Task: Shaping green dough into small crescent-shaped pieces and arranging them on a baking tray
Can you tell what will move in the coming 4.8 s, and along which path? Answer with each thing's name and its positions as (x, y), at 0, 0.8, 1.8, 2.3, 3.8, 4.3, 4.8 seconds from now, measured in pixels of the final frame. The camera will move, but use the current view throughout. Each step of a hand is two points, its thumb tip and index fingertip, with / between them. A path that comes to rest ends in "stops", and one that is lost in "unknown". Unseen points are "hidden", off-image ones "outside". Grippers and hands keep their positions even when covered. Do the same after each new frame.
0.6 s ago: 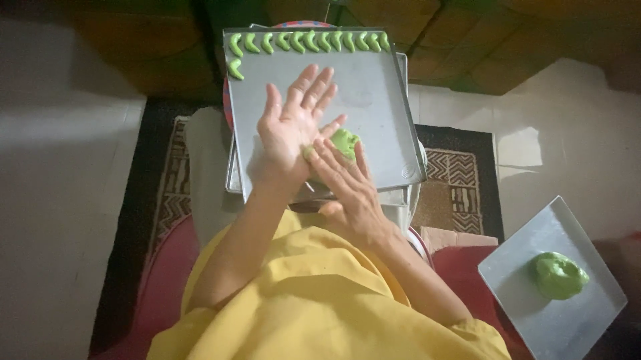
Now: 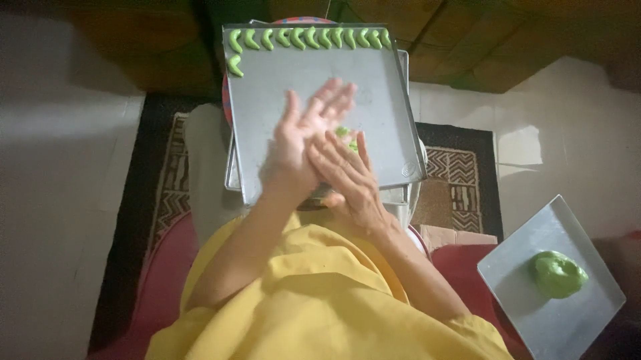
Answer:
small green dough piece: hidden hidden hidden hidden (324, 132) (306, 126) (281, 84)
left hand: (285, 91)/(335, 73) (262, 89)/(312, 68) (262, 89)/(313, 68) (283, 101)/(327, 86) (311, 125)/(322, 139) (293, 118)/(312, 128) (270, 116)/(283, 110)
right hand: (326, 211)/(309, 150) (321, 227)/(307, 161) (318, 227)/(304, 160) (321, 214)/(302, 148) (325, 143)/(327, 118) (308, 131)/(308, 112) (286, 85)/(282, 71)

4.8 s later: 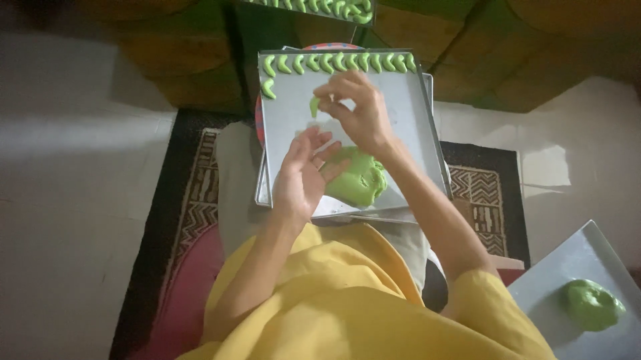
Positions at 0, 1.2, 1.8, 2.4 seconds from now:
small green dough piece: (314, 106) (283, 85) stops
left hand: (304, 136)/(316, 131) (309, 152)/(319, 146) (341, 148)/(343, 137) (348, 155)/(347, 140)
right hand: (319, 106)/(316, 94) (304, 75)/(288, 70) (376, 157)/(374, 142) (373, 150)/(369, 139)

